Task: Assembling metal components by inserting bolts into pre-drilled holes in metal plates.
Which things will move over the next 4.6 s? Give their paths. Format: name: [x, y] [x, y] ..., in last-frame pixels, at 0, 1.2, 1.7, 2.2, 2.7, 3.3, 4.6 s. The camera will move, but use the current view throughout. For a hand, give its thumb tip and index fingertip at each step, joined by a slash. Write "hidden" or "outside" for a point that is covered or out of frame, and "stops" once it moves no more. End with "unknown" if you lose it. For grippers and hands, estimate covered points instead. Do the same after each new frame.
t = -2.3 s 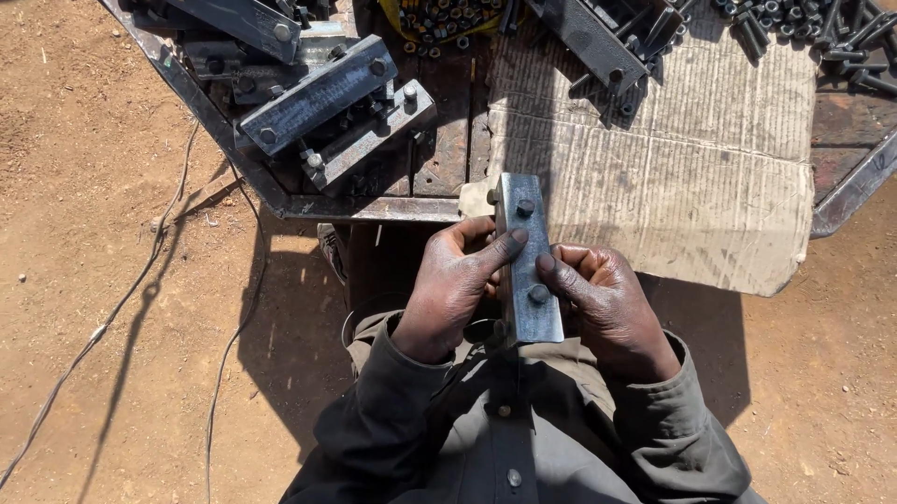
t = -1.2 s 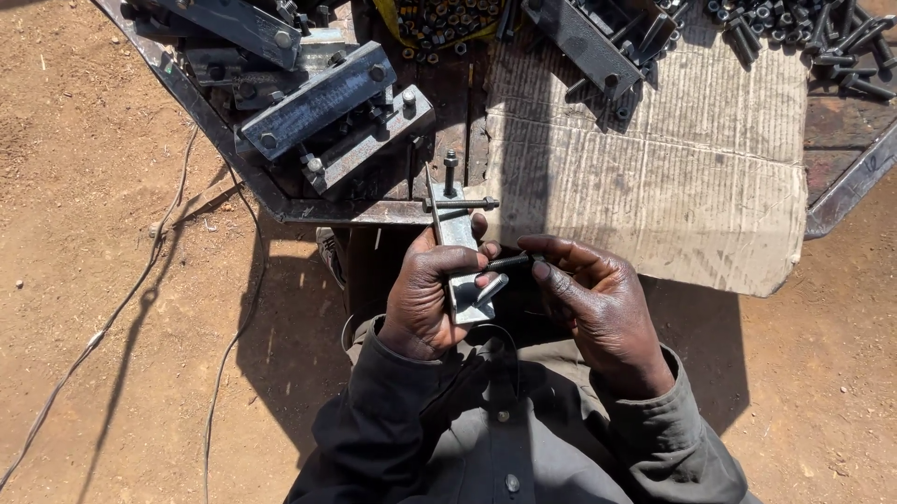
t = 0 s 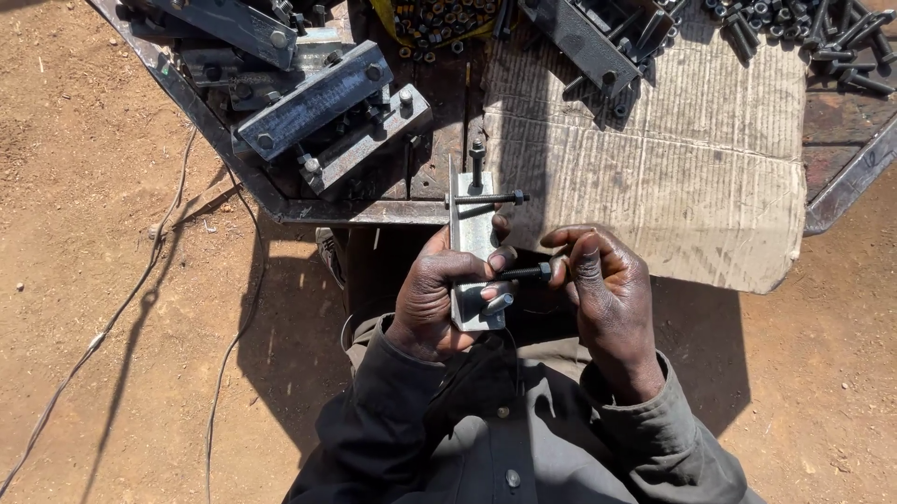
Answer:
steel angle bracket with bolts: [475, 249] [460, 250] [432, 228] [427, 222] [431, 223] [413, 220] [413, 223]
small hex nut: [544, 270] [520, 274] [491, 254] [482, 258] [478, 264] [469, 269] [469, 266]
left hand: [494, 277]/[504, 217] [483, 271]/[489, 213] [475, 224]/[457, 217] [473, 217]/[449, 211] [476, 226]/[445, 214] [463, 225]/[429, 207] [461, 226]/[427, 208]
right hand: [585, 229]/[546, 246] [547, 240]/[526, 264] [552, 242]/[528, 225] [500, 281]/[495, 265] [501, 280]/[499, 290] [487, 289]/[483, 303] [509, 308]/[507, 296]

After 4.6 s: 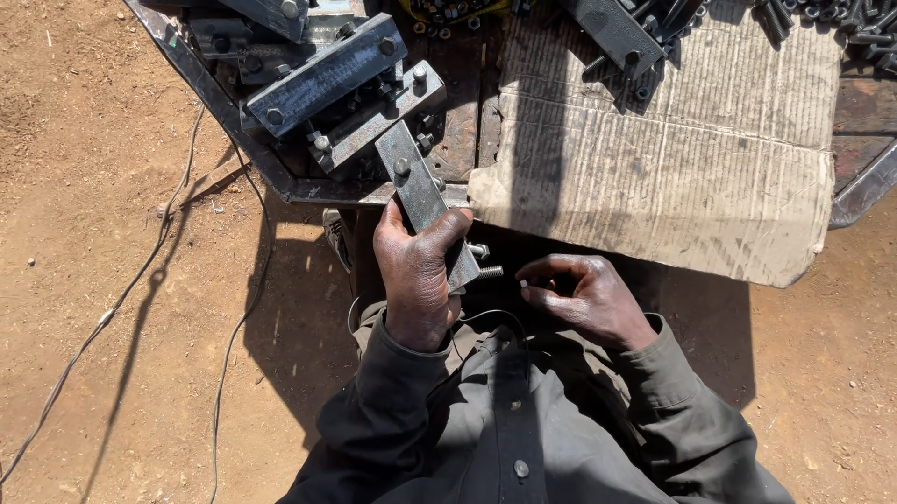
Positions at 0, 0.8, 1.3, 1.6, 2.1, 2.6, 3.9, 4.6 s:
steel angle bracket with bolts: [426, 206] [438, 207] [450, 212] [456, 216] [457, 214] [442, 209] [455, 213] [458, 215]
small hex nut: [482, 252] [490, 261] [504, 267] [506, 270] [509, 270] [495, 262] hidden hidden
left hand: [476, 210]/[441, 191] [490, 221]/[455, 199] [497, 227]/[469, 200] [502, 231]/[471, 204] [502, 231]/[474, 202] [492, 222]/[459, 197] [501, 233]/[463, 197] [500, 233]/[465, 205]
right hand: [520, 296]/[519, 284] [496, 297]/[513, 264] [504, 279]/[513, 288] [530, 273]/[535, 305] [525, 273]/[528, 294] [501, 303]/[514, 262] [523, 283]/[517, 285] [522, 296]/[525, 302]

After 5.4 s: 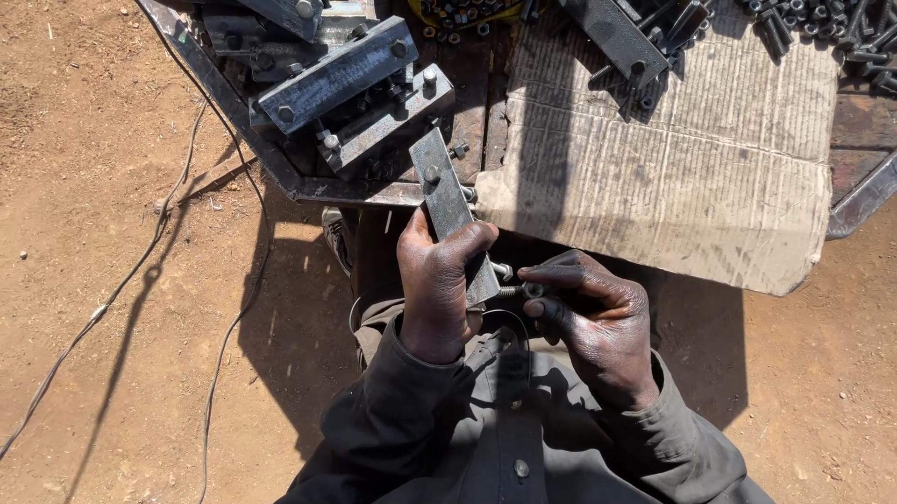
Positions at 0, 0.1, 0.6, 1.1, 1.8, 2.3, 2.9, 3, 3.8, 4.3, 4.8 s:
steel angle bracket with bolts: [453, 214] [447, 214] [461, 215] [455, 215] [455, 216] [464, 217] [462, 216] [464, 217] [470, 222] [476, 223] [463, 223]
small hex nut: [534, 290] [525, 288] [533, 293] [527, 295] [528, 295] [527, 301] [527, 300] [526, 299] [529, 303] [536, 303] [520, 303]
left hand: [500, 231]/[472, 206] [499, 227]/[469, 207] [512, 232]/[479, 203] [499, 235]/[473, 204] [501, 235]/[474, 200] [502, 238]/[477, 206] [500, 230]/[477, 217] [502, 231]/[480, 213] [505, 233]/[490, 215] [511, 234]/[497, 211] [498, 238]/[477, 219]
right hand: [522, 291]/[524, 269] [517, 291]/[517, 261] [537, 293]/[532, 295] [516, 307]/[515, 268] [537, 298]/[517, 280] [525, 302]/[510, 288] [539, 300]/[515, 284] [525, 307]/[519, 285] [559, 299]/[521, 290] [561, 310]/[542, 313] [523, 308]/[519, 270]

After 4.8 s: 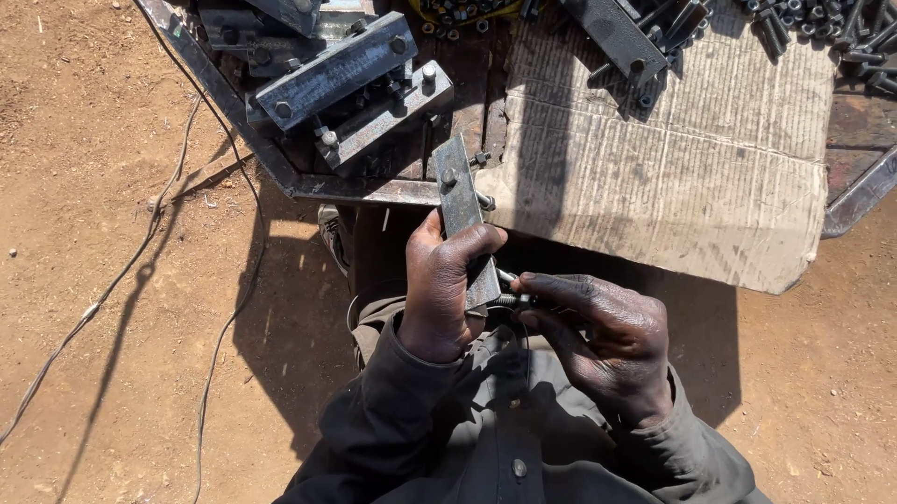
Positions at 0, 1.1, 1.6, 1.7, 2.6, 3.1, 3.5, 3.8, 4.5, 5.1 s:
steel angle bracket with bolts: [465, 220] [473, 220] [455, 209] [436, 184] [305, 18] stops
steel angle bracket with bolts: [608, 29] [608, 29] [608, 29] [608, 29] [620, 15] [600, 8] [514, 102] [504, 125] [505, 138] [508, 147]
left hand: [502, 235]/[480, 216] [511, 232]/[495, 205] [495, 225]/[464, 192] [480, 212]/[446, 157] [392, 46]/[390, 25] [558, 77]/[555, 74] [503, 99]/[507, 104] [482, 98]/[489, 96] [493, 107]/[503, 110] [494, 109]/[501, 115]
right hand: [526, 305]/[524, 267] [533, 310]/[563, 234] [558, 276]/[544, 269] [564, 277]/[553, 272] [622, 70]/[647, 60] [604, 52]/[628, 15] [525, 67]/[523, 65] unknown

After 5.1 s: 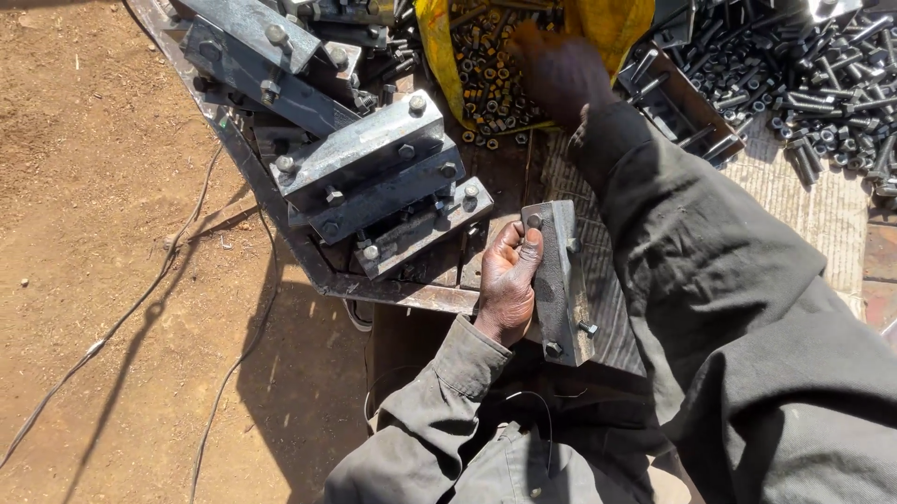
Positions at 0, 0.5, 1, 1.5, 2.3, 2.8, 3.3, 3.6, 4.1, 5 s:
steel angle bracket with bolts: [554, 283] [551, 299] [618, 426] outside outside outside outside outside outside outside
small hex nut: hidden hidden [660, 318] [670, 374] [669, 387] [669, 395] [687, 423] [690, 425] [690, 418] [662, 406]
left hand: [536, 231]/[541, 235] [515, 227]/[529, 234] [567, 305]/[593, 310] [598, 357]/[636, 364] [636, 394]/[658, 403] [606, 369]/[640, 380] [608, 376]/[642, 392] [633, 395]/[665, 407] [611, 378]/[649, 394] [590, 360]/[638, 388]
right hand: [511, 47]/[524, 45] [720, 142]/[721, 150] [657, 326]/[669, 332] [663, 384]/[678, 358] [670, 376]/[665, 432] [660, 398]/[649, 383] [696, 397]/[671, 452] [696, 410]/[670, 411] [683, 429]/[675, 403] [714, 429]/[670, 430]

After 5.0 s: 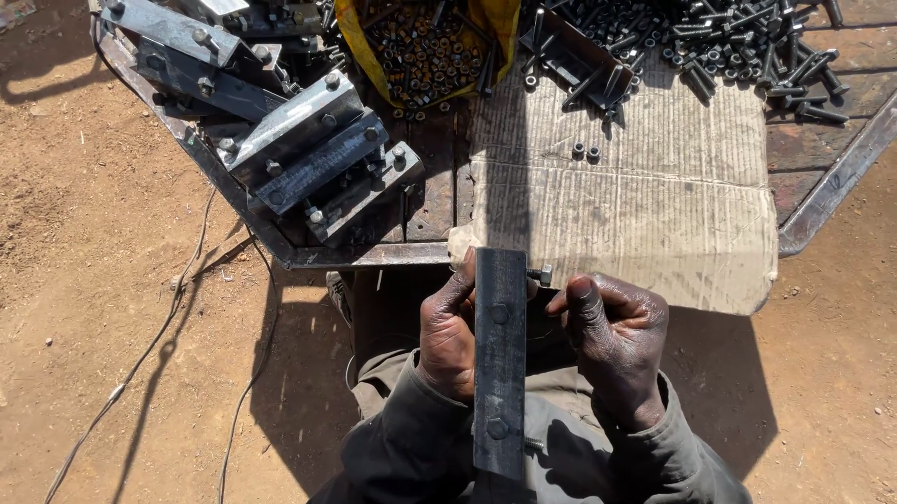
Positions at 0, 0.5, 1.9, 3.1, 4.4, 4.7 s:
steel angle bracket with bolts: [499, 364] [499, 365] [472, 342] [474, 349] [466, 346] [467, 341]
small hex nut: [545, 276] [540, 278] [502, 259] [502, 259] [490, 253] [493, 252]
small hex nut: hidden hidden [580, 271] [543, 283] [532, 280] [529, 279]
left hand: [481, 249]/[523, 265] [486, 248]/[528, 264] [492, 283]/[503, 236] [475, 285]/[514, 237] [447, 258]/[492, 240] [449, 257]/[488, 243]
right hand: [573, 274]/[552, 292] [581, 271]/[553, 274] [556, 268]/[538, 271] [531, 288]/[539, 284] [568, 260]/[534, 293] [562, 259]/[526, 271]

